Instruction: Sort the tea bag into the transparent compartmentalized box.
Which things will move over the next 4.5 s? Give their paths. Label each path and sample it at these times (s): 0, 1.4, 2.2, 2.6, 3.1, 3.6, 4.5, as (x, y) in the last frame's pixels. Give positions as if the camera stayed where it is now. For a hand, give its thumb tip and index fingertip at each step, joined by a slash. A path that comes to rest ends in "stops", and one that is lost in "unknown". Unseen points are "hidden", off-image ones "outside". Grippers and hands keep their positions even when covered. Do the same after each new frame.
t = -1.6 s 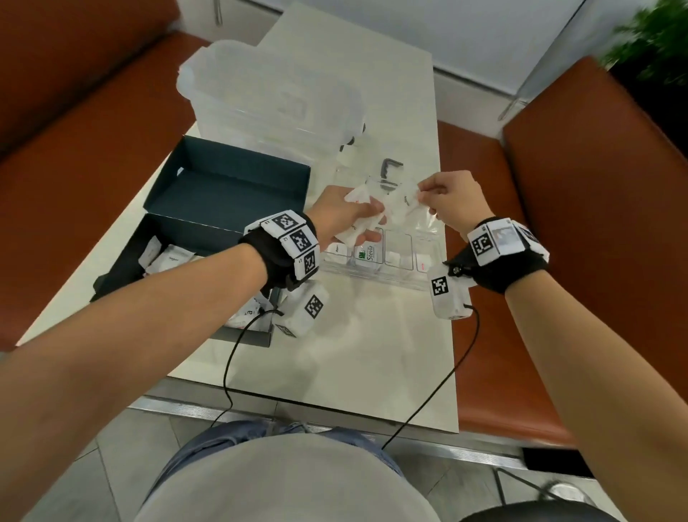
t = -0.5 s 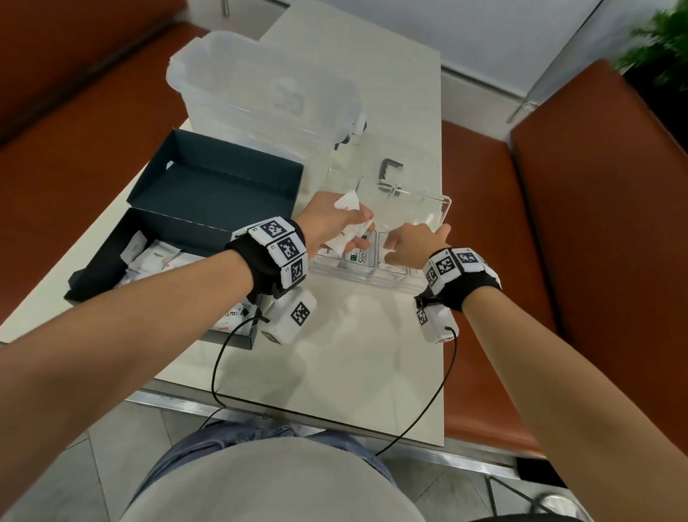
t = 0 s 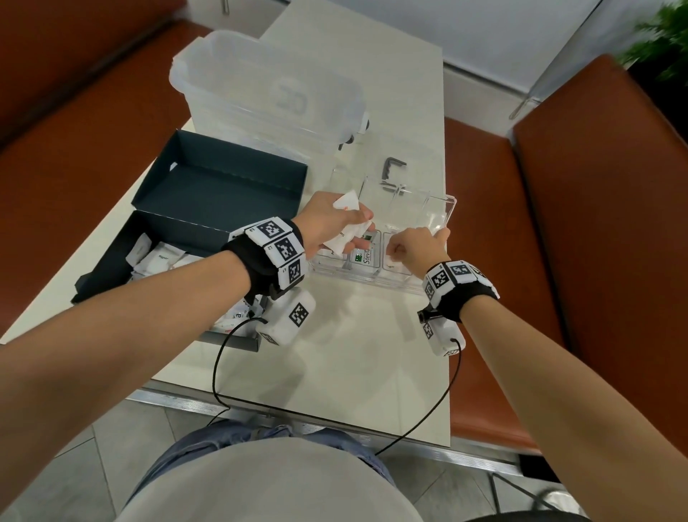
bunch of white sachets: (346, 221) (352, 224) (363, 214) (363, 236) (365, 242) (354, 249) (347, 251)
white sachet with red print: hidden hidden (398, 214) (391, 205) (411, 204) (422, 254) (418, 266)
left hand: (369, 215)/(369, 217) (367, 200)/(372, 214) (374, 197)/(377, 210) (390, 202)/(393, 220) (393, 210)/(396, 224) (384, 214)/(387, 229) (377, 213)/(382, 230)
right hand: (405, 247)/(389, 257) (371, 222)/(375, 218) (414, 210)/(411, 194) (406, 203)/(405, 196) (427, 196)/(425, 189) (430, 236)/(425, 237) (429, 246)/(430, 247)

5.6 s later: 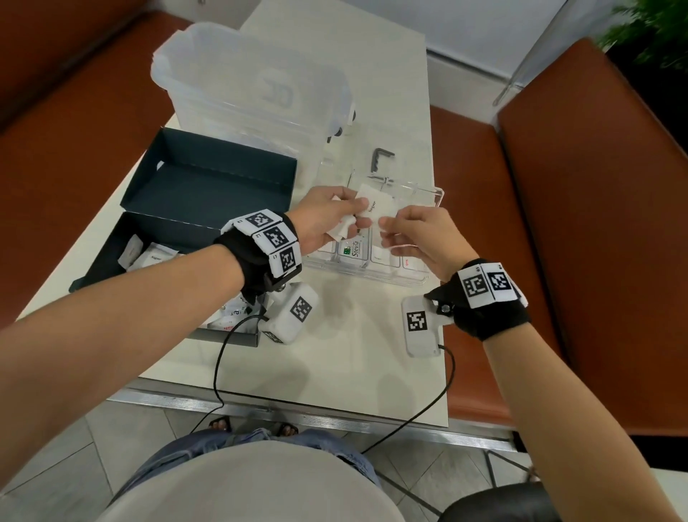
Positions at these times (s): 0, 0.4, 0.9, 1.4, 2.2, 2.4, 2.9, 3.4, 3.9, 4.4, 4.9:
bunch of white sachets: (344, 225) (340, 218) (335, 210) (334, 214) (369, 207) (370, 207) (362, 203) (364, 206) (364, 205) (374, 207) (371, 208)
white sachet: (375, 203) (392, 208) (385, 242) (384, 248) (384, 248) (384, 248) (384, 248) (384, 248) (384, 248) (384, 248) hidden
left hand: (367, 205)/(365, 206) (382, 188)/(376, 195) (357, 184)/(359, 196) (353, 166)/(363, 194) (367, 204)/(387, 206) (362, 213)/(377, 204) (359, 208)/(366, 196) (361, 212)/(370, 201) (361, 209)/(372, 199) (364, 213)/(381, 200) (376, 232)/(388, 206)
right hand: (382, 218)/(390, 221) (399, 208)/(398, 202) (394, 228)/(391, 229) (393, 230)/(393, 227) (375, 198)/(374, 200) (384, 202)/(381, 197) (432, 225)/(429, 224) (413, 250)/(412, 247) (419, 247)/(404, 243) (405, 198)/(400, 196) (389, 203)/(387, 194)

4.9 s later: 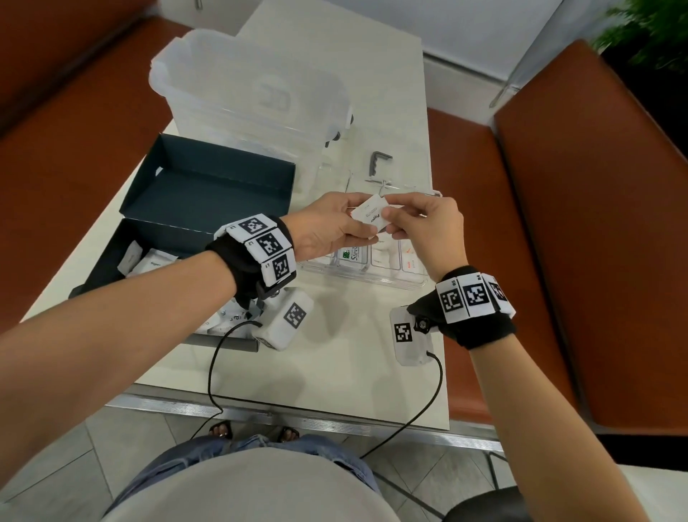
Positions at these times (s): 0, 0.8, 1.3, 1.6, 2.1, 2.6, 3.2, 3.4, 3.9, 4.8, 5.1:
bunch of white sachets: (370, 212) (311, 183) (304, 183) (316, 185) (414, 202) (412, 250) (411, 258) (411, 258) hidden hidden hidden
left hand: (375, 236)/(387, 210) (312, 188)/(325, 177) (305, 186)/(319, 177) (312, 176)/(332, 177) (399, 196)/(405, 190) (363, 200)/(371, 196) (356, 202)/(367, 198) (351, 202)/(362, 197) (301, 169)/(313, 165) (103, 256)/(131, 225) (102, 260)/(134, 225)
right hand: (388, 207)/(386, 198) (340, 221)/(336, 218) (329, 233)/(322, 235) (346, 195)/(343, 197) (427, 198)/(428, 192) (421, 239)/(420, 240) (417, 243)/(421, 241) (416, 241)/(424, 235) (368, 155)/(363, 149) (184, 319)/(193, 296) (180, 318)/(189, 293)

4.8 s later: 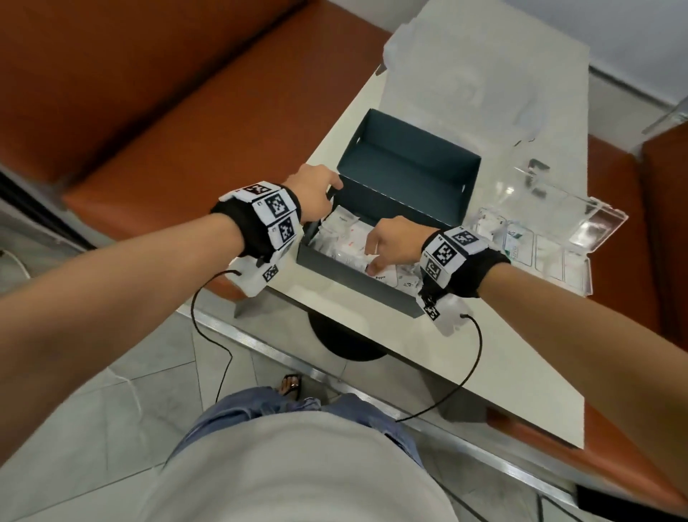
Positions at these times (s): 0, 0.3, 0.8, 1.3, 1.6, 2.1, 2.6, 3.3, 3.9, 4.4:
bunch of white sachets: hidden (369, 255) (391, 218) (472, 158) (520, 165) (552, 183) (527, 171) (506, 167) (499, 169) (508, 172)
white sachet with black print: hidden hidden hidden hidden hidden (621, 219) (544, 218) (492, 235) (491, 234) (508, 238)
left hand: (320, 204)/(339, 183) (318, 207)/(341, 183) (323, 215)/(341, 188) (488, 141)/(501, 151) (530, 154)/(550, 158) (566, 180)/(572, 183) (540, 165)/(543, 166) (518, 160)/(524, 162) (514, 164)/(517, 165) (531, 187)/(526, 175)
right hand: (366, 272)/(368, 255) (366, 271)/(367, 252) (393, 216)/(393, 208) (487, 149)/(470, 150) (525, 180)/(537, 158) (615, 208)/(613, 201) (525, 220)/(525, 214) (487, 236)/(483, 234) (487, 232)/(479, 230) (551, 170)/(540, 163)

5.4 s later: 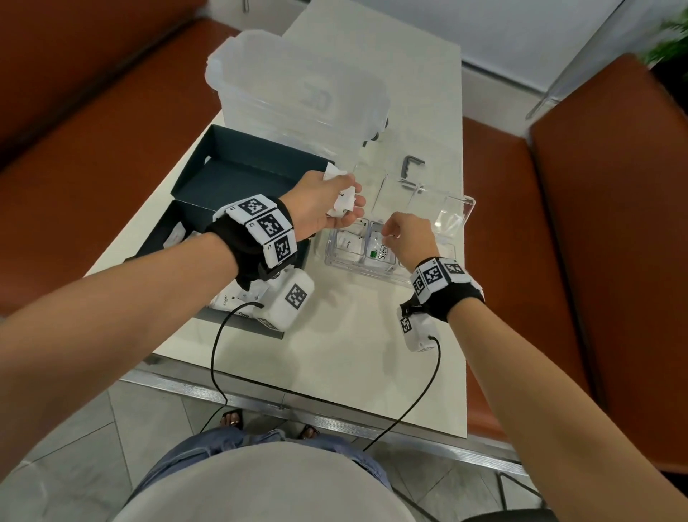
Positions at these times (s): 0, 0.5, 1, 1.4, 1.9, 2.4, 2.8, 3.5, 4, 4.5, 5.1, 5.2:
bunch of white sachets: (341, 192) (348, 194) (359, 188) (360, 187) (356, 182) (335, 177) (328, 178) (372, 187) (395, 196) (380, 200) (377, 202) (379, 209)
white sachet with black print: hidden hidden hidden (390, 199) (397, 185) (355, 229) (347, 236) (352, 242) hidden hidden hidden hidden
white sachet with red print: hidden hidden hidden hidden hidden hidden hidden (394, 208) (451, 238) (443, 256) (441, 262) (441, 262)
left hand: (353, 176)/(360, 190) (359, 177)/(366, 189) (368, 198)/(373, 187) (374, 191)/(376, 187) (372, 190)/(369, 182) (345, 184)/(339, 175) (339, 185)/(333, 175) (391, 203)/(384, 194) (412, 201)/(406, 203) (398, 201)/(393, 203) (393, 195)/(391, 204) (391, 191)/(394, 206)
right hand: (390, 237)/(384, 235) (379, 252)/(375, 244) (401, 195)/(393, 190) (399, 193)/(401, 186) (414, 179)/(411, 167) (360, 225)/(357, 221) (355, 242)/(351, 236) (407, 198)/(404, 191) (464, 231)/(458, 229) (456, 239)/(451, 239) (446, 246)/(448, 245) (450, 245)/(450, 241)

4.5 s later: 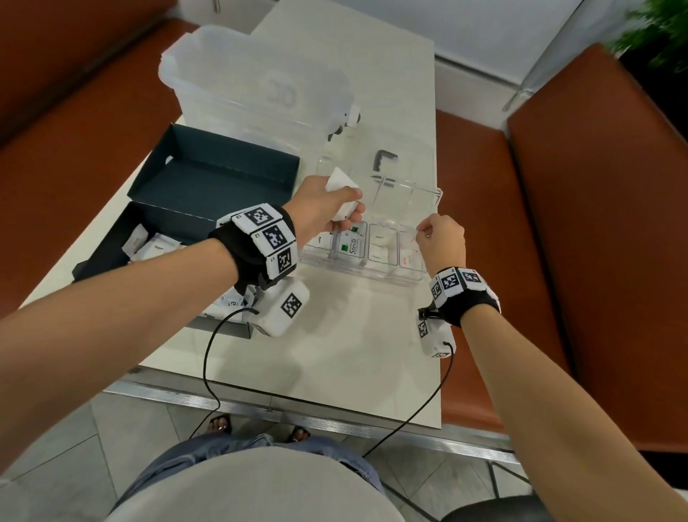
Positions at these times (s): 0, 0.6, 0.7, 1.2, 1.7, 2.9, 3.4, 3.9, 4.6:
bunch of white sachets: (342, 193) (339, 195) (342, 202) (359, 203) (336, 203) (345, 197) (389, 209) (416, 236) (408, 251)
white sachet: hidden hidden hidden hidden (389, 214) (377, 245) (382, 248) stops
left hand: (359, 193)/(357, 196) (354, 187)/(355, 197) (352, 183)/(357, 198) (360, 207)/(372, 202) (353, 205)/(355, 201) (338, 203)/(353, 192) (384, 215)/(382, 193) (406, 208)/(409, 198) (381, 212)/(383, 201)
right hand: (426, 231)/(421, 231) (417, 238)/(418, 237) (421, 237)/(421, 233) (364, 191)/(370, 182) (404, 202)/(401, 197) (386, 249)/(376, 254) (408, 187)/(404, 180) (429, 229)/(428, 231) (420, 231)/(418, 235)

